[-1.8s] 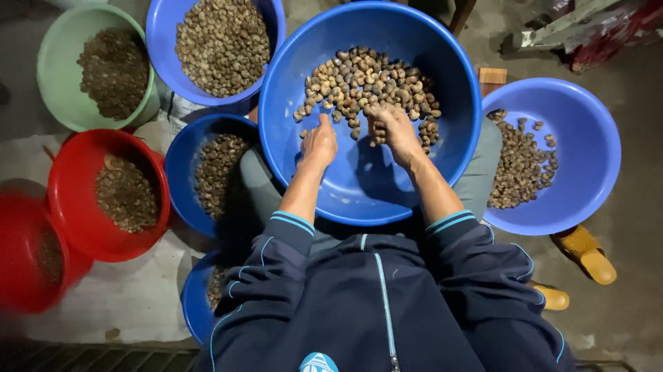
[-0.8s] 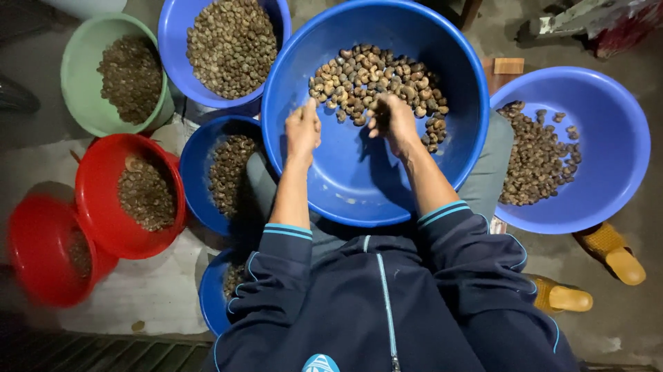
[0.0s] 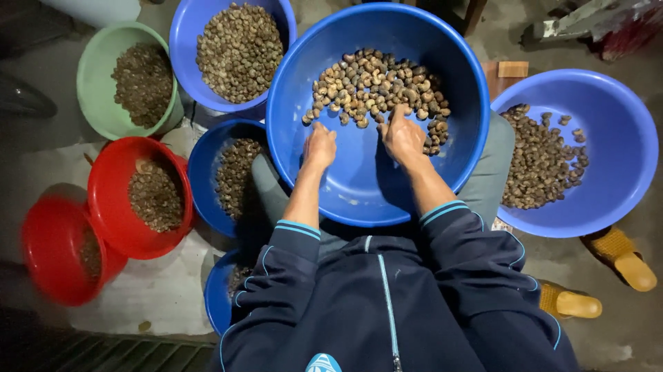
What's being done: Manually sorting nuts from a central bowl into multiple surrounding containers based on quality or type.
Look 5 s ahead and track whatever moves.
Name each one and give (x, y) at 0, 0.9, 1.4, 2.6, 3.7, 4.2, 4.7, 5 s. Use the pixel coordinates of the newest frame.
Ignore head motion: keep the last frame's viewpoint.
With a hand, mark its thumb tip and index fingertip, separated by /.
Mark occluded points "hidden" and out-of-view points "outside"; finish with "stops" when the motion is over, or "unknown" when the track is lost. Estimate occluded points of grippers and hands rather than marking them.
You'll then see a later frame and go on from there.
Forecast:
handful of brown nuts: (394, 134) (384, 119) (369, 138) (367, 133) (383, 132) (376, 124) (370, 139) (374, 134)
left hand: (334, 136)/(320, 130) (314, 105)/(324, 116) (319, 127)/(313, 125) (323, 123)/(318, 122) (334, 109)/(332, 115) (350, 136)/(343, 131) (352, 138)/(342, 125) (348, 129)/(344, 126)
right hand: (379, 125)/(396, 116) (375, 108)/(378, 116) (363, 143)/(368, 132) (360, 112)/(360, 119) (370, 125)/(381, 122) (365, 105)/(369, 121) (363, 135)/(369, 126) (369, 117)/(368, 124)

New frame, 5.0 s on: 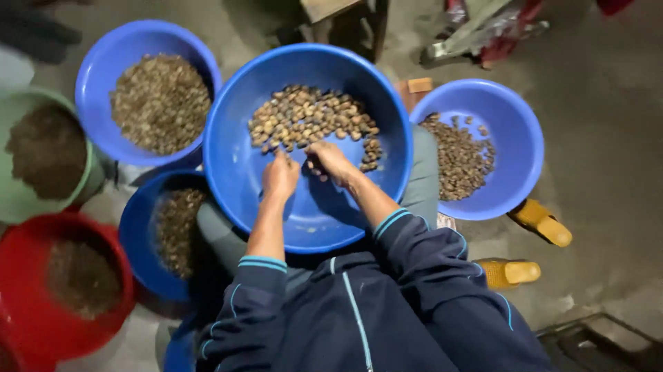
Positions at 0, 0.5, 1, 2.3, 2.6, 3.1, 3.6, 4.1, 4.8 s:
handful of brown nuts: (316, 165) (310, 165) (318, 163) (487, 169) hidden hidden hidden hidden hidden
left hand: (291, 164)/(287, 162) (296, 137)/(299, 130) (307, 141)/(313, 134) (318, 190)/(317, 181) (306, 185)/(304, 176) (285, 162)/(284, 149) (289, 173)/(290, 160) (287, 171)/(287, 159) (287, 171)/(277, 164)
right hand: (308, 150)/(309, 157) (315, 135)/(302, 158) (312, 134)/(316, 154) (507, 153)/(495, 160) (494, 139)/(487, 135) (390, 150)/(384, 141) (312, 161)/(309, 150) (316, 156)/(313, 147) (306, 152)/(310, 159)

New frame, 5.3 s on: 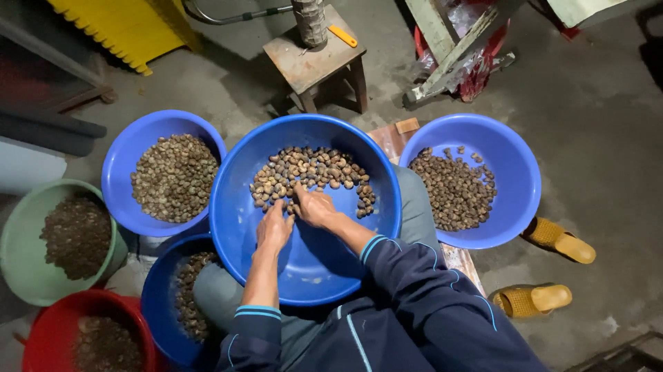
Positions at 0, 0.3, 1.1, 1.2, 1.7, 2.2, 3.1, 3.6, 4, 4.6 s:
handful of brown nuts: (301, 208) (299, 209) (301, 201) (301, 203) (299, 211) (297, 215) (309, 197) (311, 203) (311, 196) (314, 202)
left hand: (292, 218)/(285, 209) (292, 217)/(285, 211) (272, 209)/(265, 207) (275, 209)/(267, 209) (278, 211)/(270, 209) (248, 191)/(257, 194) (294, 211)/(288, 204) (296, 210)/(291, 202) (284, 205)/(276, 191) (283, 203)/(277, 193)
right hand: (294, 208)/(297, 197) (294, 212)/(296, 200) (292, 185)/(291, 188) (290, 185)/(292, 192) (289, 211)/(294, 198) (288, 218)/(293, 208) (296, 192)/(302, 196) (302, 200)/(309, 187) (303, 174)/(299, 183) (302, 187)/(305, 195)

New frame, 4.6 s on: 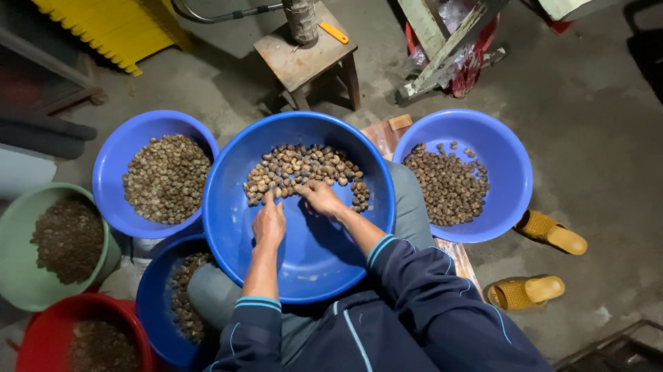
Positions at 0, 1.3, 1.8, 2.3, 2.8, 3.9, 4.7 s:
handful of brown nuts: (312, 203) (385, 164) (444, 193) hidden hidden hidden hidden
small bunch of brown nuts: hidden hidden hidden (358, 198) (356, 199) (330, 207) (341, 205)
left hand: (281, 204)/(275, 195) (275, 207)/(274, 198) (331, 204)/(327, 191) (347, 211)/(346, 206) (273, 209)/(267, 202) (282, 207)/(277, 202) (277, 197)/(284, 195)
right hand: (300, 188)/(303, 196) (381, 140)/(376, 149) (452, 181)/(450, 187) (407, 143)/(407, 139) (349, 200)/(349, 198) (325, 209)/(323, 208) (337, 207)/(337, 200)

